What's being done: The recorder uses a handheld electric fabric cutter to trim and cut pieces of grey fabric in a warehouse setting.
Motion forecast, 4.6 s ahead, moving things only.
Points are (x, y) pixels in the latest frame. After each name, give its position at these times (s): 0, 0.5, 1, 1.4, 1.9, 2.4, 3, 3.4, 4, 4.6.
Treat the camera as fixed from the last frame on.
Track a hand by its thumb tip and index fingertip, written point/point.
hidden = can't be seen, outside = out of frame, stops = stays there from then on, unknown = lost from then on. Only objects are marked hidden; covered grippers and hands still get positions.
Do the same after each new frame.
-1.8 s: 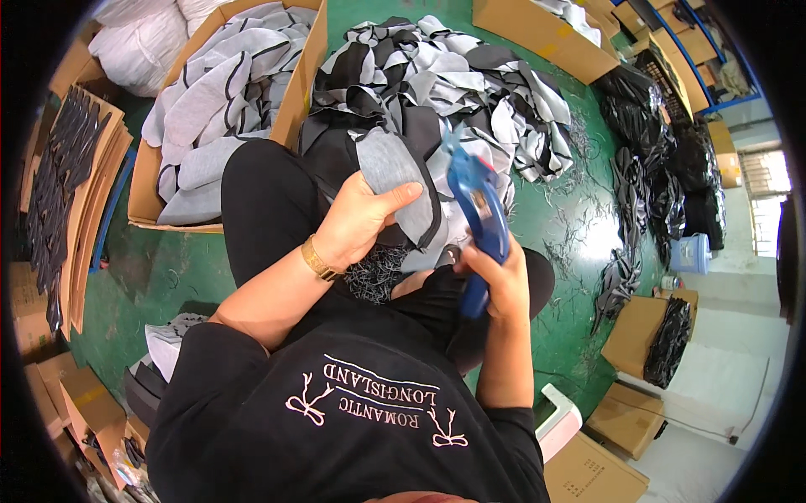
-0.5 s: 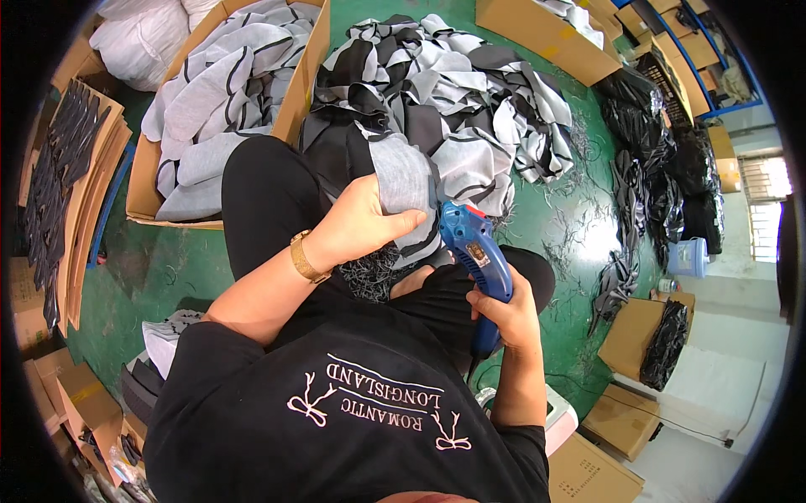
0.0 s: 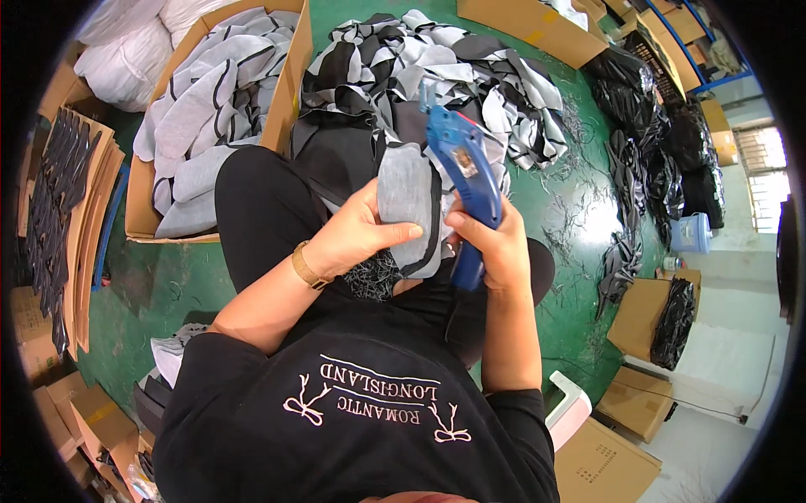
blue electric fabric cutter: (470, 176) (469, 194) (471, 273) (468, 266) (479, 254) (473, 257) (477, 258) (473, 250) (476, 190) (457, 194)
grey fabric piece with black trim: (411, 209) (405, 208) (400, 206) (401, 216) (401, 199) (398, 203) (394, 212) (389, 221) (418, 248) (408, 267)
left hand: (420, 230)/(424, 185) (411, 187)/(417, 173) (407, 186)/(415, 154) (415, 199)/(424, 164) (401, 179)/(402, 163) (403, 190)/(398, 176) (396, 214)/(388, 201) (384, 234)/(377, 219) (391, 225)/(408, 207) (423, 243)/(417, 246)
right hand: (451, 218)/(459, 197) (454, 236)/(457, 217) (469, 310)/(461, 292) (466, 304)/(454, 287) (466, 291)/(475, 269) (463, 294)/(468, 271) (471, 298)/(471, 274) (467, 290)/(468, 264) (455, 229)/(468, 205) (454, 230)/(453, 208)

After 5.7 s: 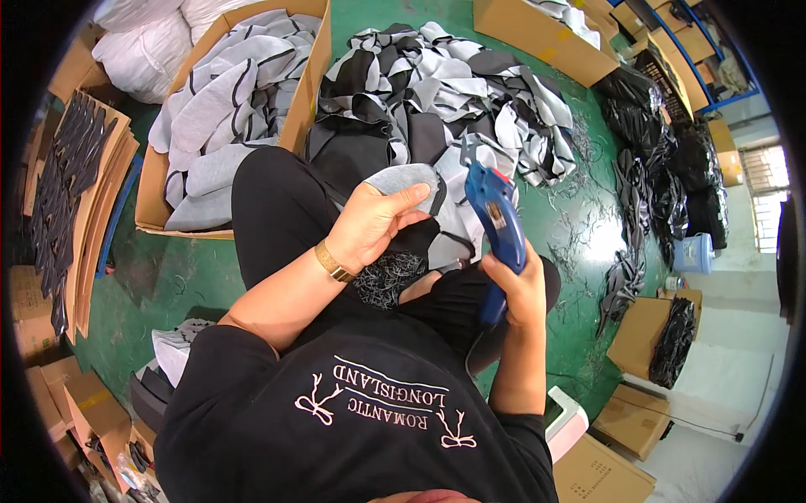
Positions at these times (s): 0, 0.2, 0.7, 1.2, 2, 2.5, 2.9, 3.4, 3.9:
blue electric fabric cutter: (500, 226) (487, 254) (486, 257) (499, 264) (496, 220) (486, 280) (500, 241) (480, 288) (477, 281)
grey fabric piece with black trim: (409, 199) (408, 188) (407, 191) (412, 199) (421, 218) (411, 199) (421, 214) (419, 208) (424, 220)
left hand: (423, 188)/(429, 178) (426, 187)/(428, 171) (425, 196)/(429, 178) (420, 214)/(431, 197) (430, 201)/(436, 195) (421, 196)/(427, 184) (427, 205)/(434, 192) (417, 205)/(429, 187) (425, 221)/(437, 207)
right hand: (481, 260)/(490, 240) (471, 292)/(478, 268) (472, 299)/(473, 277) (489, 303)/(489, 280) (479, 258)/(481, 239) (476, 315)/(481, 290) (481, 281)/(484, 261) (477, 322)/(466, 307) (473, 317)/(463, 303)

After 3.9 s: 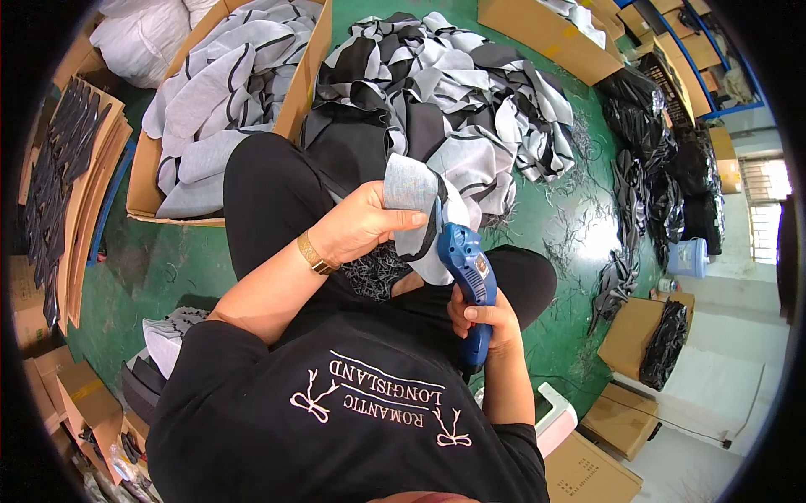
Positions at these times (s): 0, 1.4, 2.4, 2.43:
blue electric fabric cutter: (474, 278) (470, 274) (489, 235) (489, 227)
grey fabric piece with black trim: (422, 214) (403, 201) (424, 223) (426, 224)
left hand: (423, 215)/(436, 200) (403, 189)/(409, 173) (418, 228)/(429, 205) (421, 231)/(432, 210)
right hand: (468, 315)/(458, 299) (462, 305)/(469, 282) (465, 277)/(474, 255) (462, 266)/(473, 245)

